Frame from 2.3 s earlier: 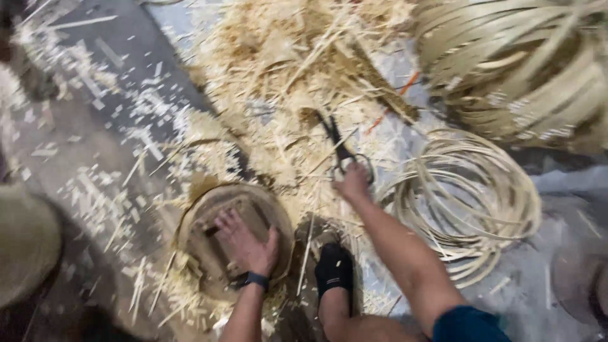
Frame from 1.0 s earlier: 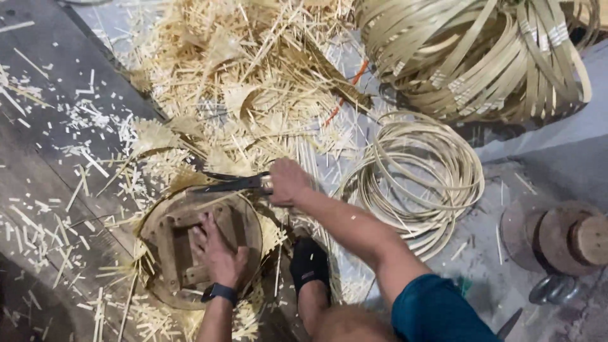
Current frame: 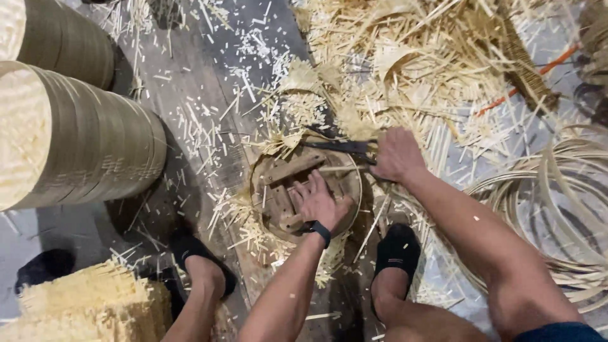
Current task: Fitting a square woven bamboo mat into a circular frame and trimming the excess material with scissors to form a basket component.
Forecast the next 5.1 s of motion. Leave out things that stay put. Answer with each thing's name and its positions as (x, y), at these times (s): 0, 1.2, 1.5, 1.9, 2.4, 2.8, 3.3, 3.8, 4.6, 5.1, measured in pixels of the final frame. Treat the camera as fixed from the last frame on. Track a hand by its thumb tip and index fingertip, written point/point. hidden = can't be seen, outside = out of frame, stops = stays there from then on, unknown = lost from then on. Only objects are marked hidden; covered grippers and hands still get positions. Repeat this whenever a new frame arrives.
black scissors: (353, 147) (371, 146) (337, 144) (348, 148) (352, 150) (365, 146) (355, 149) (358, 149) (344, 150) (343, 146)
round wooden mold: (306, 192) (303, 195) (305, 196) (291, 198) (292, 197) (297, 193) (300, 196) stops
round woven bamboo tray: (306, 192) (303, 195) (305, 196) (291, 198) (292, 197) (297, 193) (300, 196) stops
left hand: (348, 200)/(311, 171) (310, 233)/(317, 200) (306, 229)/(320, 200) (335, 201)/(294, 173) (319, 221)/(303, 174) (307, 233)/(316, 189) (328, 225)/(314, 183) (338, 198)/(298, 177) (328, 224)/(306, 185) (302, 223)/(310, 194)
right hand: (373, 166)/(391, 149) (390, 156)/(402, 155) (364, 156)/(383, 145) (376, 162)/(387, 147) (380, 160)/(390, 146) (392, 149)/(391, 146) (381, 167)/(390, 152) (377, 168)/(392, 162) (371, 158)/(382, 151) (373, 160)/(381, 150)

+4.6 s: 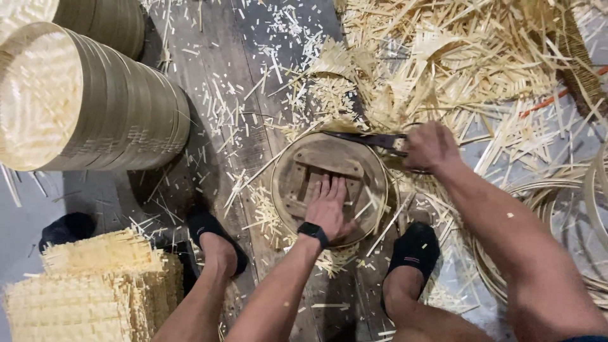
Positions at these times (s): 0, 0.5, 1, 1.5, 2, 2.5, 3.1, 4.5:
black scissors: (380, 141) (380, 136) (388, 137) (471, 176) (517, 30) (446, 145) (440, 148) (440, 148)
left hand: (356, 216)/(338, 173) (329, 211)/(341, 183) (329, 216)/(345, 193) (327, 229)/(345, 197) (332, 230)/(341, 196) (328, 129)/(325, 120) (353, 132)/(343, 134) (303, 222)/(302, 222)
right hand: (409, 152)/(422, 146) (411, 155)/(422, 144) (406, 150)/(417, 144) (463, 188)/(480, 194) (498, 47)/(519, 57) (433, 175)/(443, 169) (390, 175)/(392, 176) (391, 189)/(397, 190)

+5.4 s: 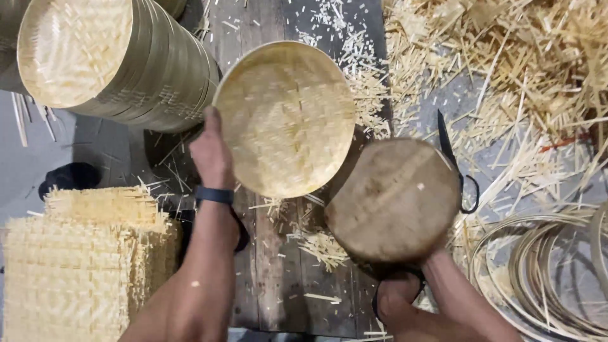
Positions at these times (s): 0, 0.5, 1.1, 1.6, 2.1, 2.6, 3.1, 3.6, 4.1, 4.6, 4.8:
round wooden mold: (393, 201) (345, 226) (323, 158) stops
round woven bamboo tray: (284, 120) (333, 163) (337, 123) (48, 49) (57, 56) (44, 57) stops
square woven bamboo mat: (65, 280) (65, 280) (65, 280) (65, 280) (65, 280) (60, 302) (48, 274) (89, 271) (84, 256) (76, 261) outside
left hand: (210, 110)/(224, 149) (276, 121)/(273, 130) (317, 191)/(328, 179) (110, 112)/(98, 85) (104, 113)/(109, 94) (139, 208)/(93, 178) (166, 194)/(120, 168) (160, 208)/(103, 196) (140, 242)/(109, 248) (134, 249)/(110, 251) (163, 233)/(146, 218)
right hand: (421, 183)/(395, 173) (409, 216)/(392, 215) (402, 227)/(405, 235) (400, 235)/(400, 239) (404, 233)/(404, 234) (398, 232)/(402, 229) (351, 218)/(350, 228) (367, 213)/(359, 220) (368, 216)/(361, 220) stops

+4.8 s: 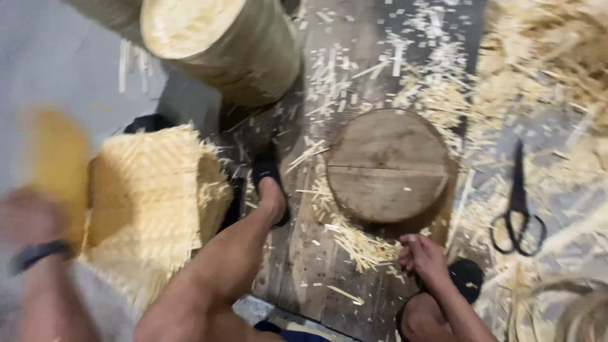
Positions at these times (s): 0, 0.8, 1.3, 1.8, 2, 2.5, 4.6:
square woven bamboo mat: (55, 181) (394, 175) (393, 168) (425, 159) (403, 166) (378, 162) (404, 166)
left hand: (229, 193)/(217, 176) (348, 185)/(337, 184) (333, 167)/(326, 164) (377, 202)/(379, 199) (341, 163)/(330, 155) (336, 165)/(320, 162) (353, 146)/(344, 120)
right hand: (413, 237)/(403, 240) (448, 197)/(454, 196) (388, 197)/(401, 171) (383, 200)/(391, 175) (386, 197)/(393, 170) outside outside

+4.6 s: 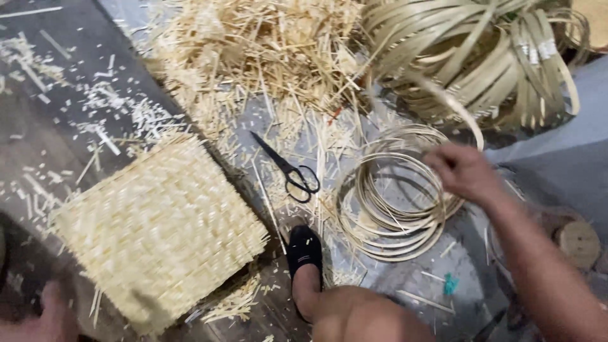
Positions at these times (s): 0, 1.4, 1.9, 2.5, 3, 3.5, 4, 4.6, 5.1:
square woven bamboo mat: (160, 233) (160, 233) (160, 233) (160, 233) (160, 233) (160, 233) (146, 226) (163, 235) (177, 238)
thin bamboo hoop: (439, 128) (123, 236) (130, 236) (164, 232) (170, 230) (176, 227) (160, 230) (169, 235) (181, 237)
left hand: (59, 283)/(12, 277) (15, 291)/(35, 303) (33, 298)/(40, 303) (109, 285)/(100, 284) (117, 282)/(111, 280) (126, 278)/(124, 277) (98, 205)/(81, 197) (113, 194)/(126, 198) (130, 192)/(137, 206)
right hand: (429, 162)/(432, 159) (173, 151)/(195, 181) (188, 185)/(190, 177) (207, 192)/(210, 184) (212, 188)/(216, 179) (219, 186)/(221, 180) (176, 306)/(146, 273) (130, 188)/(129, 184) (165, 181)/(166, 180)

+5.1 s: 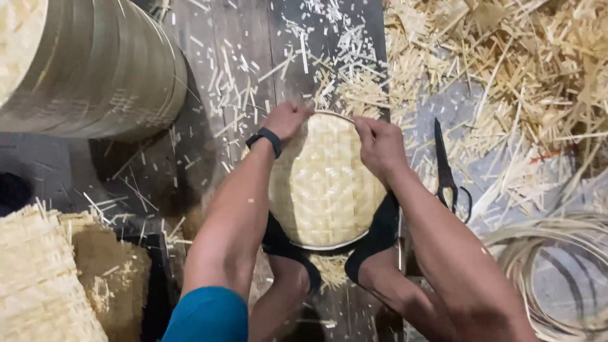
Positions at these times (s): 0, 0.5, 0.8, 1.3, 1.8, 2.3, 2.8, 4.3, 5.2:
black scissors: (446, 176) (446, 176) (446, 176) (446, 176) (446, 176) (446, 176) (446, 176) (443, 185) (412, 171)
round wooden mold: hidden hidden hidden hidden hidden hidden (346, 229) (336, 187) (340, 189)
square woven bamboo mat: (325, 181) (324, 179) (327, 179) (328, 187) (318, 183) (323, 162) (323, 162) (333, 180) (338, 183)
thin bamboo hoop: (326, 181) (324, 179) (327, 178) (332, 185) (325, 180) (323, 163) (323, 163) (332, 185) (337, 187)
left hand: (313, 105)/(304, 118) (316, 101)/(311, 108) (334, 99)/(305, 117) (286, 106)/(274, 84) (253, 130)/(263, 151) (233, 145)/(234, 150) (251, 154)/(253, 161) (374, 179)/(335, 150) (376, 197)/(350, 154)
right hand: (359, 123)/(356, 119) (364, 130)/(375, 136) (372, 113)/(370, 139) (294, 101)/(295, 111) (264, 125)/(303, 121) (422, 110)/(430, 105) (401, 185)/(402, 180) (420, 222)/(433, 225) (429, 193)/(441, 197)

